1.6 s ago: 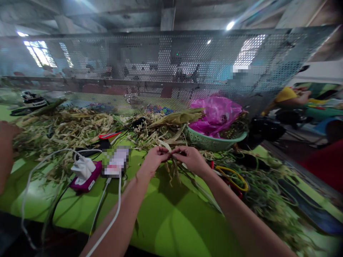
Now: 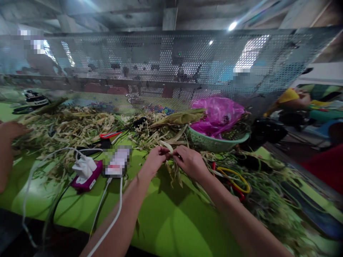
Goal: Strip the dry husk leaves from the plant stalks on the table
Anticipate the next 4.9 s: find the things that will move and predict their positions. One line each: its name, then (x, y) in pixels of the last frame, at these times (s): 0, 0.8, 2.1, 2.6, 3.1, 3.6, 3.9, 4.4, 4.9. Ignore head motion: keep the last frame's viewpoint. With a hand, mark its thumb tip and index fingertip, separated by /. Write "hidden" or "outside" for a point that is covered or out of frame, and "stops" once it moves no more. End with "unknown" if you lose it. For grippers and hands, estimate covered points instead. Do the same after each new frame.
left hand: (173, 156)/(169, 152) (169, 157)/(169, 152) (171, 155)/(169, 151) (168, 155)/(167, 150) (165, 155)/(168, 153) (167, 151)/(167, 157) (172, 156)/(170, 160) (166, 157)/(169, 158) (173, 149)/(174, 154)
right hand: (176, 155)/(174, 156) (175, 156)/(173, 157) (175, 157)/(174, 158) (181, 155)/(179, 156) (179, 154)/(179, 150) (174, 155)/(176, 158) (174, 154)/(177, 157) (177, 152)/(180, 156) (176, 153)/(177, 158)

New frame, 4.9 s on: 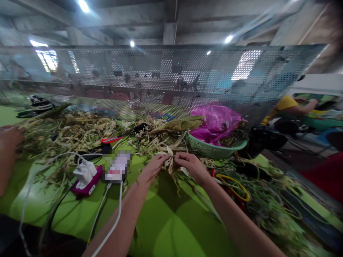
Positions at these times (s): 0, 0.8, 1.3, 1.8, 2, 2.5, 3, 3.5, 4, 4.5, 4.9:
dry husk leaf bundle: (171, 161) (171, 157) (176, 158) (169, 154) (168, 152) (166, 151) (165, 149) (164, 150) (165, 150) (167, 149) (169, 151)
red and yellow handled scissors: (227, 184) (227, 184) (227, 184) (227, 184) (227, 184) (227, 184) (220, 181) (220, 181) (204, 176) (199, 171) (198, 171)
left hand: (172, 155)/(173, 160) (174, 157)/(170, 155) (179, 163)/(176, 163) (172, 154)/(168, 155) (170, 154)/(168, 156) (169, 153)/(168, 155) (168, 152)/(166, 153) (166, 151)/(165, 153) (168, 152)/(166, 153) (169, 152)/(168, 153) (170, 153)/(169, 155)
right hand: (175, 160)/(176, 164) (176, 162)/(176, 166) (179, 152)/(180, 154) (169, 163)/(173, 163) (175, 157)/(178, 161) (227, 168)/(220, 166) (231, 193)/(226, 178) (219, 192)/(211, 174) (197, 182)/(197, 163) (198, 178)/(200, 164) (199, 178)/(200, 164)

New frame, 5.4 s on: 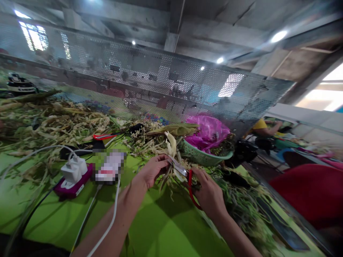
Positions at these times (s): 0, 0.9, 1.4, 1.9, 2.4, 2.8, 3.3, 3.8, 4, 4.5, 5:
dry husk leaf bundle: (171, 156) (170, 155) (174, 159) (171, 153) (173, 154) (178, 160) (177, 162) (175, 158) (177, 161) (178, 163) (173, 164)
red and yellow handled scissors: (190, 177) (216, 188) (233, 200) stops
left hand: (175, 161)/(171, 162) (174, 160)/(168, 160) (171, 161)/(168, 161) (173, 156)/(168, 157) (172, 159)/(168, 161) (175, 164)/(172, 165) (176, 166)/(173, 165) (173, 159)/(168, 161) (180, 165)/(173, 166) (180, 166)/(176, 168) unknown
right hand: (198, 185)/(190, 170) (223, 194)/(216, 179) (184, 168)/(179, 157) (181, 157)/(182, 160) (191, 154)/(192, 153) (181, 158)/(184, 155) (176, 162)/(175, 161) (182, 158)/(182, 157) (185, 157)/(185, 159) (183, 159)/(183, 159) (184, 158)/(184, 161)

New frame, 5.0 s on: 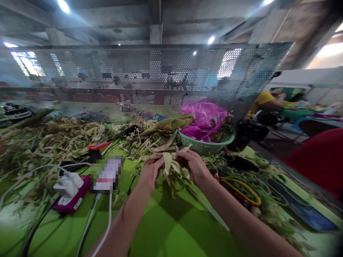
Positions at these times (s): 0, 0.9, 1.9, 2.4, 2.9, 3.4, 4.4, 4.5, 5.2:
dry husk leaf bundle: (167, 161) (171, 163) (169, 159) (162, 159) (166, 157) (165, 156) (163, 154) (163, 155) (170, 156)
right hand: (178, 153)/(178, 156) (174, 160)/(171, 157) (177, 150)/(177, 150) (166, 167)/(170, 169) (173, 159)/(173, 157) (170, 160)/(170, 158) (169, 165)/(165, 162) (170, 162)/(168, 162) (172, 158)/(174, 160)

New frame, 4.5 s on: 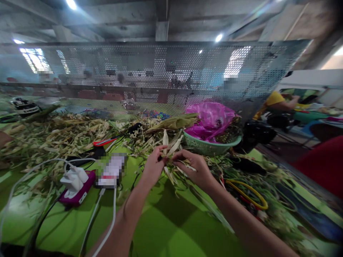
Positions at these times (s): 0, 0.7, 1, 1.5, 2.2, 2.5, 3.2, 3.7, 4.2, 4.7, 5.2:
dry husk leaf bundle: (168, 153) (174, 155) (173, 154) (167, 155) (173, 156) (170, 155) (172, 161) stops
left hand: (169, 158)/(168, 148) (178, 162)/(175, 150) (175, 159)/(173, 150) (167, 159)/(165, 150) (176, 164)/(175, 156) (169, 156)/(170, 159) (175, 165)/(174, 165) (171, 165)/(170, 159) (172, 161)/(172, 158) (170, 163)/(173, 161) (176, 166)/(172, 160)
right hand: (175, 162)/(173, 161) (177, 157)/(178, 159) (175, 157)/(178, 159) (173, 162)/(177, 162) (177, 154)/(172, 151) (178, 153)/(178, 154) (174, 160)/(173, 160) (178, 158)/(175, 158) (180, 160)/(176, 160) (178, 162)/(177, 162) (178, 161)/(174, 160)

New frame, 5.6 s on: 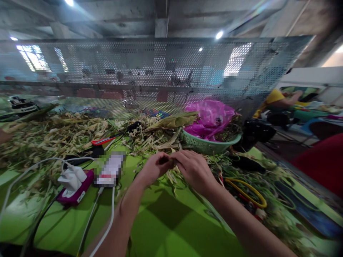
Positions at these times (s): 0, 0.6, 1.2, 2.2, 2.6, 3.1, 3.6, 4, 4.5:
dry husk leaf bundle: (172, 161) (172, 159) (169, 156) (168, 154) (164, 153) (170, 153) (169, 154) (175, 157) (174, 156)
left hand: (178, 163)/(173, 163) (178, 164)/(172, 162) (171, 155)/(168, 155) (171, 152)/(173, 156) (165, 150)/(167, 157) (169, 151)/(169, 155) (166, 151)/(167, 156) (178, 159)/(178, 160) (176, 164)/(178, 164)
right hand: (176, 161)/(169, 159) (177, 159)/(174, 160) (169, 164)/(170, 164) (172, 162)/(171, 164) (168, 171)/(167, 174) (176, 154)/(177, 152) (176, 154)/(176, 155) (177, 154)/(178, 155) (179, 151)/(180, 150)

